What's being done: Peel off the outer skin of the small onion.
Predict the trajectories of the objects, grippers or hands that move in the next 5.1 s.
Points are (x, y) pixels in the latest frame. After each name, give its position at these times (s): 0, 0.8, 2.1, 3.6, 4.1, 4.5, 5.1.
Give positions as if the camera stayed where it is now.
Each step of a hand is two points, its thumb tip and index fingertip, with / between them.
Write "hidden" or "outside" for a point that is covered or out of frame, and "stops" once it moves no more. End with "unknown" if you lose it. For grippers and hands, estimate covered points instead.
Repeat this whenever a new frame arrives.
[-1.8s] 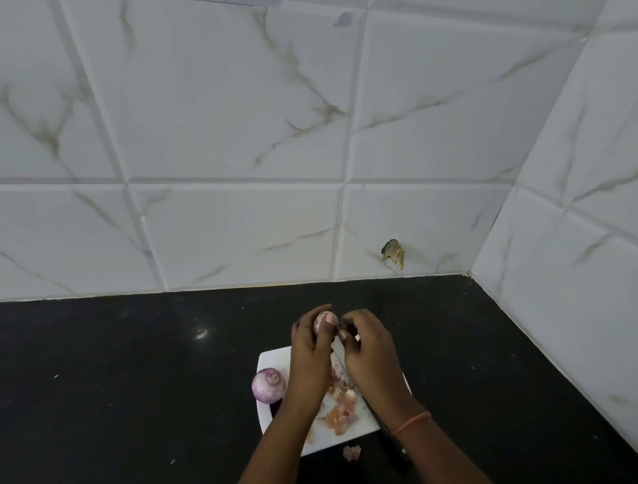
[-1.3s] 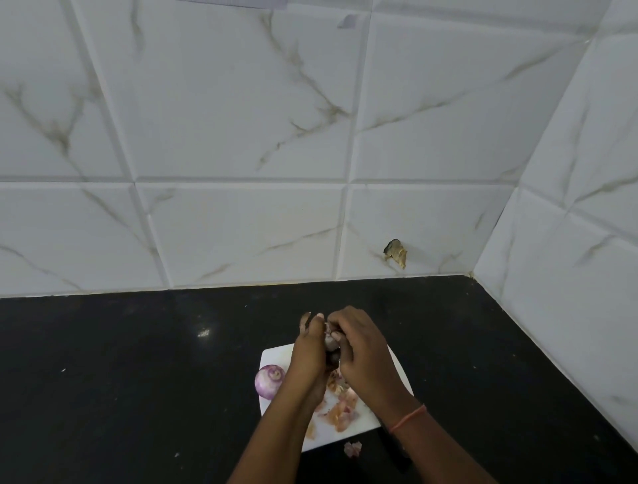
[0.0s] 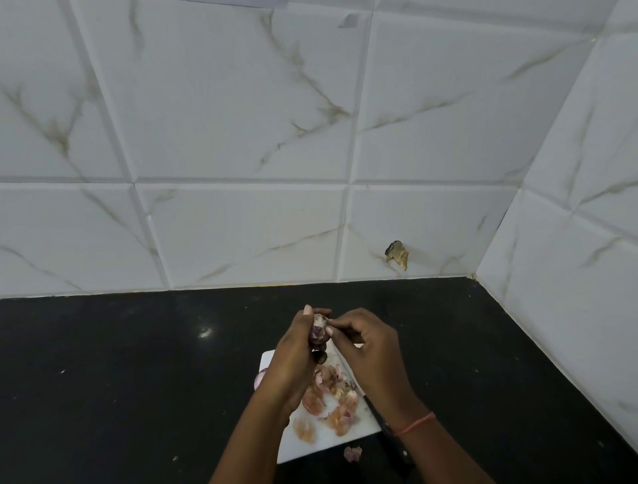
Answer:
small red onion: (318, 328) (317, 325) (311, 328) (306, 322) (309, 318) (315, 318) (319, 322)
left hand: (308, 307)/(333, 314) (305, 308)/(332, 314) (301, 315)/(326, 312) (292, 305)/(320, 309) (302, 298)/(319, 314) (307, 302)/(325, 307) (320, 304)/(330, 313)
right hand: (332, 331)/(328, 325) (329, 327)/(329, 315) (333, 319)/(330, 309) (351, 316)/(353, 315) (314, 321)/(319, 314) (322, 318)/(324, 314) (334, 316)/(333, 312)

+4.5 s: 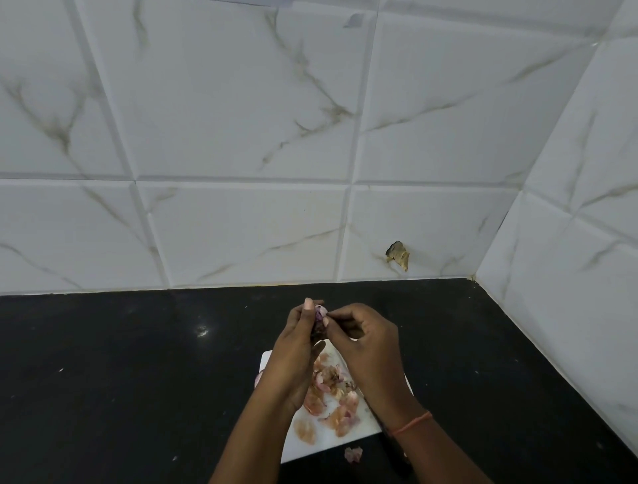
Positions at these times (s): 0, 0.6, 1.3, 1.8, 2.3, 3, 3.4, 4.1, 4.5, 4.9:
small red onion: (317, 318) (322, 323) (322, 315) (323, 316) (324, 316) (326, 319) (330, 316) (356, 329) (361, 339) (351, 327)
left hand: (309, 303)/(327, 308) (323, 305)/(332, 313) (308, 310)/(325, 310) (311, 305)/(324, 311) (312, 307)/(329, 309) (326, 319)/(331, 304) (319, 309)/(336, 313) (349, 318)/(356, 328) (359, 324)/(361, 337) (342, 308)/(351, 322)
right hand: (325, 319)/(327, 315) (337, 317)/(336, 312) (351, 316)/(348, 303) (338, 317)/(335, 309) (339, 315)/(338, 303) (358, 315)/(352, 309) (342, 318)/(344, 298) (368, 333)/(368, 317) (376, 337)/(371, 332) (365, 328)/(363, 317)

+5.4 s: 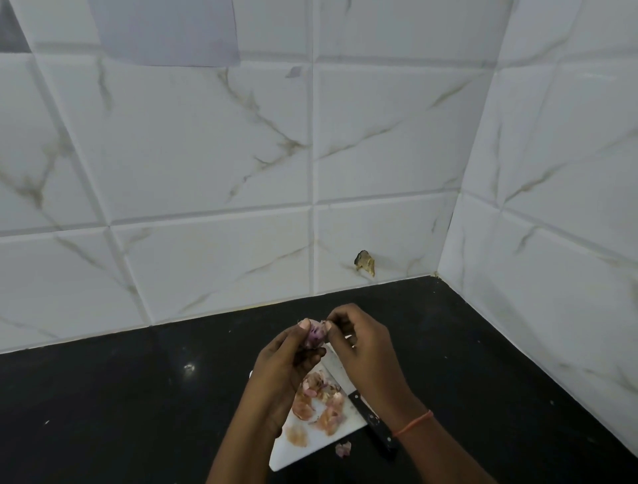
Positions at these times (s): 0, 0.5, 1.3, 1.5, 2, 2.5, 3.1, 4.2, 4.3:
small red onion: (314, 333) (312, 331) (322, 320) (320, 323) (316, 324) (310, 327) (315, 318) stops
left hand: (307, 324)/(320, 327) (304, 319)/(326, 328) (310, 310)/(332, 318) (305, 315)/(328, 320) (306, 317)/(321, 321) (300, 314)/(311, 325) (319, 328)/(318, 307) (314, 323)/(314, 304) (313, 322)/(312, 304)
right hand: (328, 324)/(326, 322) (349, 319)/(337, 307) (338, 314)/(334, 308) (326, 324)/(328, 312) (328, 319)/(326, 314) (334, 315)/(323, 310) (330, 320)/(328, 316) stops

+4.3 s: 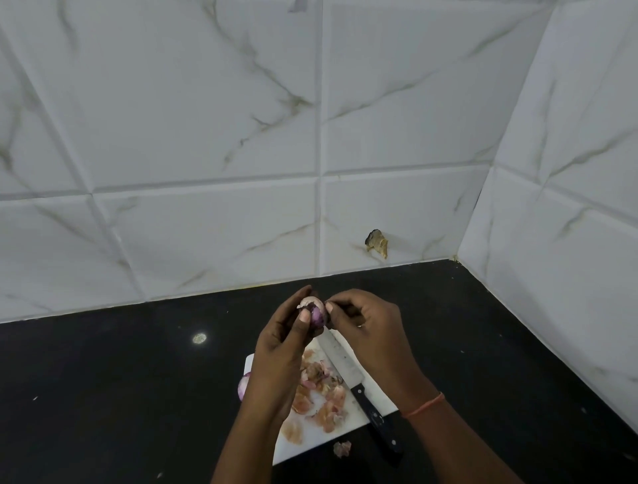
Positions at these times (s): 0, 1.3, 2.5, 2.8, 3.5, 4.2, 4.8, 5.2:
left hand: (311, 314)/(312, 292) (320, 328)/(306, 298) (322, 329)/(304, 298) (321, 329)/(303, 298) (290, 316)/(302, 296) (301, 310)/(312, 303) (290, 293)/(312, 307) (299, 301)/(321, 304)
right hand: (328, 308)/(326, 303) (320, 316)/(324, 299) (324, 314)/(323, 306) (321, 316)/(321, 311) (339, 301)/(331, 299) (315, 315)/(316, 313) (302, 336)/(309, 307) (303, 316)/(308, 314)

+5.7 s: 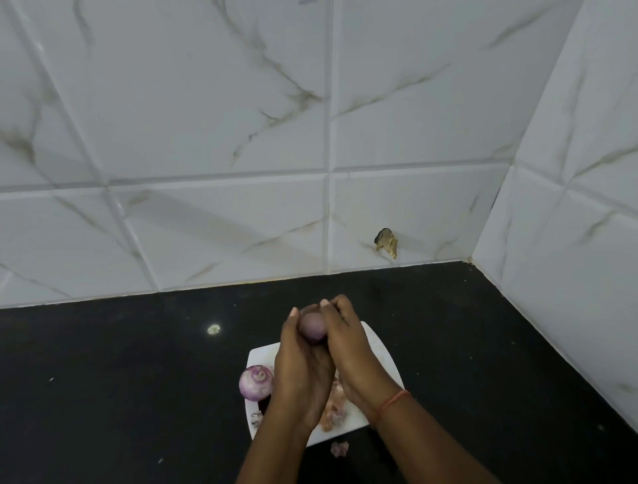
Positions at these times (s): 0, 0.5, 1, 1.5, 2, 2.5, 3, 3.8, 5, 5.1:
small red onion: (313, 325) (314, 324) (313, 326) (313, 331) (314, 326) (309, 324) (311, 328) (316, 323) (322, 316) (322, 317)
left hand: (306, 312)/(330, 305) (305, 312)/(317, 315) (296, 303)/(321, 306) (299, 312)/(320, 317) (295, 301)/(323, 303) (304, 311)/(314, 314) (278, 301)/(320, 301) (307, 315)/(322, 309) (298, 303)/(324, 310) (296, 301)/(322, 321)
right hand: (321, 302)/(315, 312) (319, 320)/(313, 313) (311, 320)/(312, 312) (319, 312)/(312, 314) (319, 338)/(313, 306) (306, 338)/(314, 317) (307, 338)/(309, 314) (314, 336)/(315, 307) (325, 323)/(315, 301) (323, 322)/(314, 302)

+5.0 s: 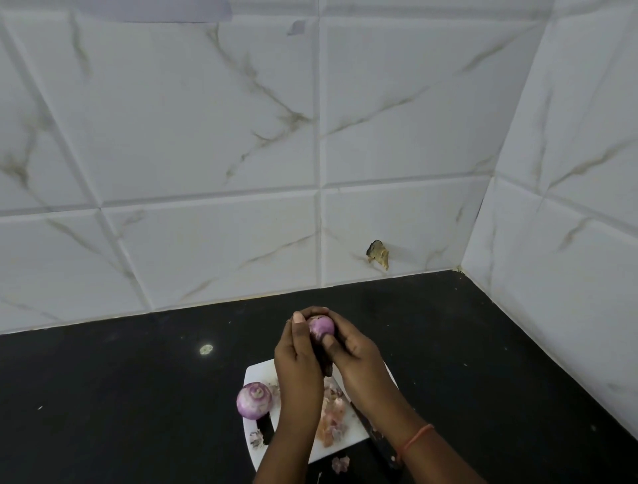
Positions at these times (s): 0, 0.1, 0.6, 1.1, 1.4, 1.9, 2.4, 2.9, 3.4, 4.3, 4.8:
small red onion: (319, 328) (319, 330) (325, 327) (329, 327) (332, 330) (325, 340) (332, 339) (332, 337) (333, 336) (332, 337) (325, 338)
left hand: (294, 316)/(321, 322) (293, 315)/(319, 333) (315, 319)/(327, 314) (305, 316)/(321, 327) (326, 315)/(341, 316) (325, 326)/(334, 328) (313, 314)/(344, 322) (313, 326)/(340, 328) (319, 320)/(337, 319) (322, 319)/(345, 317) (333, 323)/(339, 315)
right hand: (322, 335)/(312, 314) (320, 335)/(310, 315) (328, 327)/(313, 318) (343, 324)/(317, 328) (341, 320)/(313, 326) (332, 329)/(306, 340) (340, 323)/(311, 329) (331, 323)/(309, 332) stops

